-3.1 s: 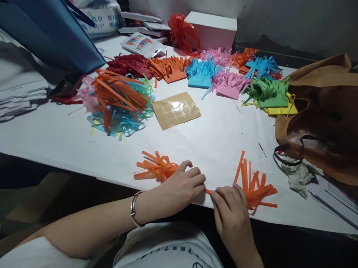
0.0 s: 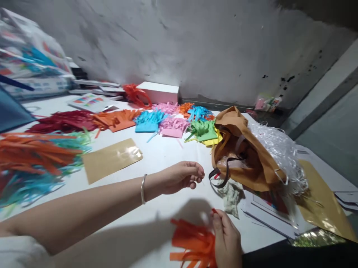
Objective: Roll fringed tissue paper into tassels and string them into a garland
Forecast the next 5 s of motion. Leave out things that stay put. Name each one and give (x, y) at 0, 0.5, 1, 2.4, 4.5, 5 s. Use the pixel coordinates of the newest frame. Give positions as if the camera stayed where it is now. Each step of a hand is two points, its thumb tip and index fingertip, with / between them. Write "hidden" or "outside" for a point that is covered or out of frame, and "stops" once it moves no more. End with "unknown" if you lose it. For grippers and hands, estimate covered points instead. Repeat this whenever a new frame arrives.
orange tissue paper tassel: (196, 242) outside outside outside (44, 189) (44, 189)
stack of red fringed tissue paper: (66, 122) (66, 122) (66, 122) (66, 122) (55, 124) (42, 100)
left hand: (205, 176)/(202, 176) (141, 235)/(140, 232) (113, 255)/(118, 254) (121, 266)/outside (96, 126)/(95, 123) outside
right hand: (217, 215)/(210, 213) (150, 251)/(143, 253) outside outside unknown

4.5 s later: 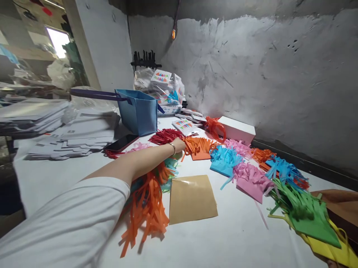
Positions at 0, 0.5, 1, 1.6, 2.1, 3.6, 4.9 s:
stack of red fringed tissue paper: (167, 137) (169, 122) outside hidden hidden hidden hidden
left hand: (188, 149)/(187, 145) (172, 106)/(169, 105) (227, 223)/(233, 234) outside outside outside outside

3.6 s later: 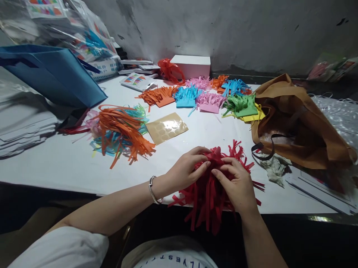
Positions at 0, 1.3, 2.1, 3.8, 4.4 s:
stack of red fringed tissue paper: (210, 186) (213, 185) (212, 185) (130, 100) (130, 100)
left hand: (210, 163)/(216, 164) (213, 166)/(212, 166) (212, 174)/(221, 171) (149, 93)/(152, 92) (221, 166)/(214, 173)
right hand: (213, 169)/(215, 173) (228, 168)/(230, 167) (230, 164)/(219, 157) unknown

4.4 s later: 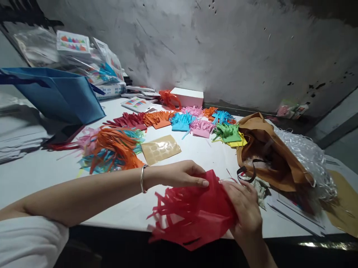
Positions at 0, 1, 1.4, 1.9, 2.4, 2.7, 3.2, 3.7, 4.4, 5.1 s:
red fringed tissue paper tassel: (201, 212) (202, 182) (241, 172) (194, 196) (198, 200) (195, 199) (195, 203) (193, 198) (190, 198) (192, 204)
left hand: (211, 185)/(205, 193) (202, 184)/(214, 194) (192, 179)/(191, 181) (172, 209)/(180, 191) (185, 218)/(196, 208) (186, 220)/(193, 211) (183, 212)/(190, 209) (182, 192)/(179, 199) (183, 198)/(185, 195) (179, 199)/(175, 207)
right hand: (232, 203)/(223, 189) (231, 170)/(223, 167) (259, 180)/(249, 165) (204, 210)/(199, 195) (244, 216)/(250, 198) (200, 222)/(193, 211) (205, 216)/(199, 208) (202, 194)/(202, 198) (195, 208)/(191, 204) (203, 204)/(204, 210)

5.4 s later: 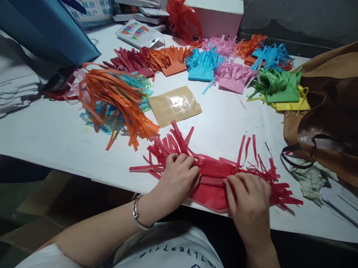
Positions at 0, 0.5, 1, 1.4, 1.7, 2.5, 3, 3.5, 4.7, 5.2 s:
red fringed tissue paper tassel: (213, 181) (206, 183) (210, 185) (208, 184) (207, 185) (216, 183) (237, 169) outside (299, 218) (294, 204)
left hand: (199, 170)/(194, 177) (200, 182)/(203, 185) (197, 176)/(192, 181) (199, 181)/(201, 184) (203, 183)/(200, 184) (208, 180)/(203, 184) (213, 203)/(219, 192) (252, 206)/(277, 208) (328, 204)/(329, 210) (321, 185)/(319, 191)
right hand: (228, 181)/(226, 177) (214, 190)/(207, 185) (227, 187)/(226, 188) (215, 188)/(211, 187) (218, 189)/(213, 188) (224, 189)/(218, 186) (256, 186)/(249, 179) outside (312, 204)/(314, 198) (309, 191)/(286, 185)

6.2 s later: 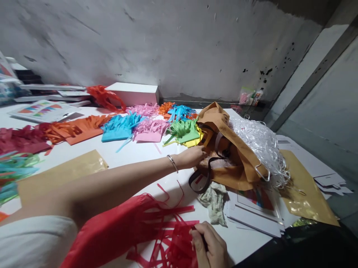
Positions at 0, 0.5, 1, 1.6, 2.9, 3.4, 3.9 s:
red fringed tissue paper tassel: (178, 246) outside outside hidden outside outside outside
left hand: (204, 159)/(205, 163) (151, 230)/(157, 223) outside outside outside outside outside
right hand: (196, 231)/(191, 240) (200, 236)/(196, 236) outside outside outside outside outside

